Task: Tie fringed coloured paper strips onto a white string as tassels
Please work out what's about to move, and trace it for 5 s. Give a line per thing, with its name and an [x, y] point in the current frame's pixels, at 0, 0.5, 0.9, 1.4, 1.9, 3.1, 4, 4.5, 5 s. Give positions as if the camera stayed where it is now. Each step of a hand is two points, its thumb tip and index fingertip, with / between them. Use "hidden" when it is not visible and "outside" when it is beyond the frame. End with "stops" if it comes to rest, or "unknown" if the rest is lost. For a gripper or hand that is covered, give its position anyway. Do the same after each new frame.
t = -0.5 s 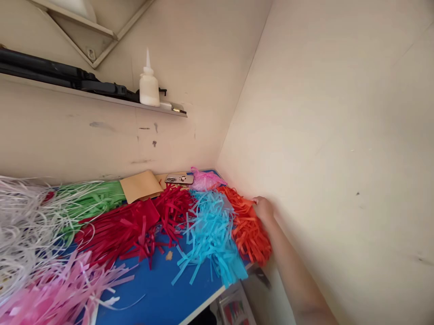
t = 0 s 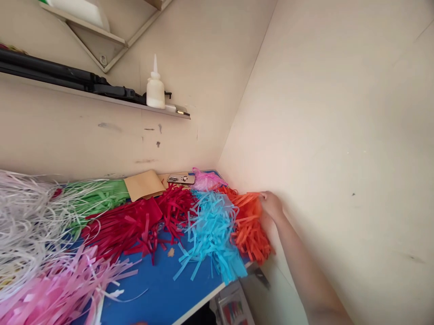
orange fringed paper strip: [251, 202] [231, 166] [148, 267] [128, 300] [151, 299] [144, 310] [153, 301] [147, 299] [145, 297]
right hand: [260, 195]/[256, 199] [229, 173]/[230, 178] [141, 297]/[139, 298] [172, 290]/[153, 290] [182, 293]/[171, 289] [162, 289]/[164, 294] [181, 272]/[178, 268] [163, 301]/[159, 295] [166, 280]/[173, 286]

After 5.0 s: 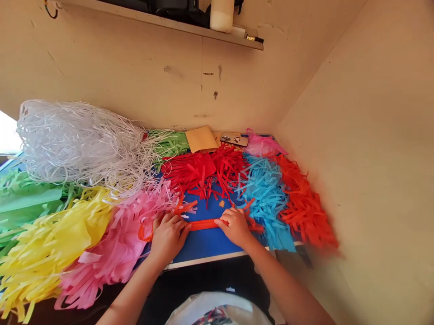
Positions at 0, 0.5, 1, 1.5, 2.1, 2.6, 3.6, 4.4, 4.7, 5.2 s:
orange fringed paper strip: [202, 225] [203, 225] [206, 219] [207, 226] [210, 225] [211, 223] [211, 229] [215, 255] [223, 285] [204, 275]
left hand: [189, 223]/[187, 228] [189, 222]/[185, 229] [196, 227]/[198, 225] [195, 229]/[199, 231] [196, 225]/[193, 231] [204, 226]/[204, 227] [197, 229]/[195, 234] [211, 250]/[221, 247] [213, 275]/[231, 263] [206, 254]/[213, 255]
right hand: [217, 219]/[222, 226] [216, 218]/[222, 226] [218, 218]/[218, 220] [217, 224]/[216, 228] [225, 218]/[228, 220] [221, 219]/[223, 223] [226, 224]/[228, 228] [220, 258]/[224, 260] [220, 274]/[221, 279] [207, 244]/[210, 243]

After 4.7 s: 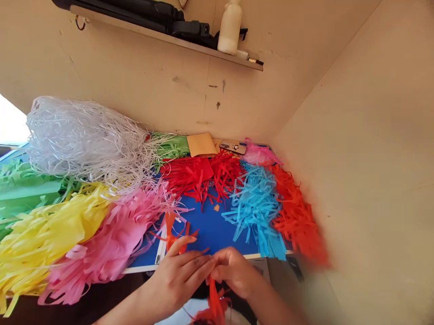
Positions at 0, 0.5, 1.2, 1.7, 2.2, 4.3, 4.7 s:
orange fringed paper strip: [212, 282] [194, 273] [185, 278] [182, 278] [181, 277] [161, 292] [172, 285]
white string: hidden hidden hidden hidden hidden [209, 223] [248, 230]
left hand: [203, 271]/[221, 261] [198, 252]/[204, 253] [191, 239]/[191, 244] [196, 247]/[198, 252] [196, 262]/[198, 249] [169, 253]/[168, 252] [180, 243]/[182, 246]
right hand: [210, 272]/[210, 278] [199, 243]/[202, 243] [217, 189]/[211, 188] [199, 249]/[200, 242] [195, 261]/[197, 254] [236, 239]/[230, 238] [312, 270]/[301, 279]

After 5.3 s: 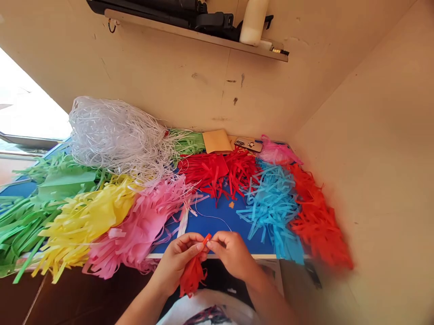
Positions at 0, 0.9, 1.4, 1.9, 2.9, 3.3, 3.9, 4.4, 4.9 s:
orange fringed paper strip: [193, 271] [195, 281] [192, 283] [193, 277] [184, 239] [177, 257] [156, 245] stops
light blue fringed paper strip: hidden hidden hidden hidden hidden [275, 203] [309, 171] [233, 200] [203, 198]
white string: [218, 219] [215, 228] [216, 232] [216, 236] [233, 254] [238, 267] stops
light blue fringed paper strip: hidden hidden hidden hidden hidden hidden hidden [269, 191] [242, 204]
left hand: [205, 245]/[204, 242] [205, 248]/[204, 240] [205, 250]/[205, 244] [210, 260]/[203, 252] [210, 241]/[215, 241] [175, 223]/[180, 217] [229, 258]/[234, 233] [224, 228]/[225, 213] [192, 200]/[192, 198]
right hand: [208, 242]/[208, 253] [215, 242]/[212, 240] [211, 249]/[214, 244] [209, 250]/[208, 256] [233, 241]/[236, 249] [265, 222]/[263, 225] [333, 170]/[326, 175] [229, 196]/[231, 205] [247, 208]/[242, 202]

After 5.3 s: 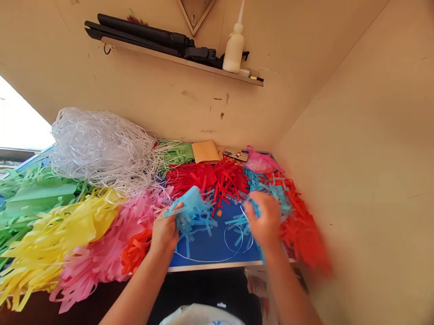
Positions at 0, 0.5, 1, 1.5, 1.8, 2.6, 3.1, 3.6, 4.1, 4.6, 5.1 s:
light blue fringed paper strip: [192, 208] [205, 215] [204, 225] [184, 200] [212, 217] [204, 218] [207, 221] [206, 222] [209, 219] stops
light blue fringed paper strip: [264, 200] [275, 201] stops
left hand: [185, 204]/[184, 208] [200, 224]/[193, 205] [193, 219]/[195, 221] [181, 215]/[191, 210] [193, 227]/[201, 228] [199, 250]/[209, 231] [198, 221]/[195, 225] [198, 218]/[193, 220] [203, 231]/[204, 229] [197, 224]/[197, 223] [197, 217]/[194, 222]
right hand: [248, 203]/[247, 194] [217, 214]/[216, 216] [220, 202]/[223, 198] [151, 255]/[159, 216] [234, 221]/[239, 207] [211, 239]/[205, 236] [215, 218]/[216, 220] [216, 218]/[217, 220] [218, 231]/[211, 224] [216, 224]/[216, 223] [214, 214]/[218, 216]

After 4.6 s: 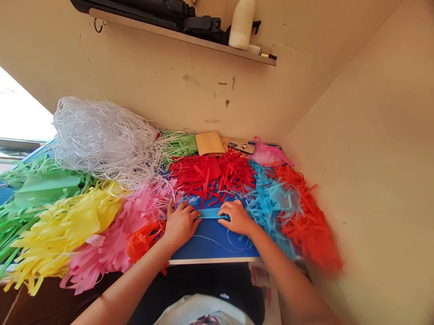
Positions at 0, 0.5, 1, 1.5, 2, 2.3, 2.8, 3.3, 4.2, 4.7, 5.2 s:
light blue fringed paper strip: [210, 213] [209, 212] [212, 210] [210, 212] [213, 213] [212, 212] [211, 216] [213, 214] [224, 282] [203, 286] [194, 284]
left hand: [200, 217]/[200, 217] [200, 210]/[197, 215] [205, 214]/[208, 215] [199, 214]/[199, 216] [202, 212]/[206, 214] [206, 211]/[207, 214] [199, 216]/[201, 218] [202, 210]/[201, 213] [203, 265]/[216, 260] [204, 253]/[211, 253] [200, 242]/[202, 249]
right hand: [220, 218]/[220, 216] [218, 207]/[222, 209] [221, 210]/[221, 212] [221, 212]/[225, 214] [221, 211]/[221, 211] [218, 210]/[220, 213] [222, 214]/[222, 216] [222, 211]/[224, 211] [220, 260]/[212, 283] [209, 254]/[212, 252] [240, 197]/[237, 196]

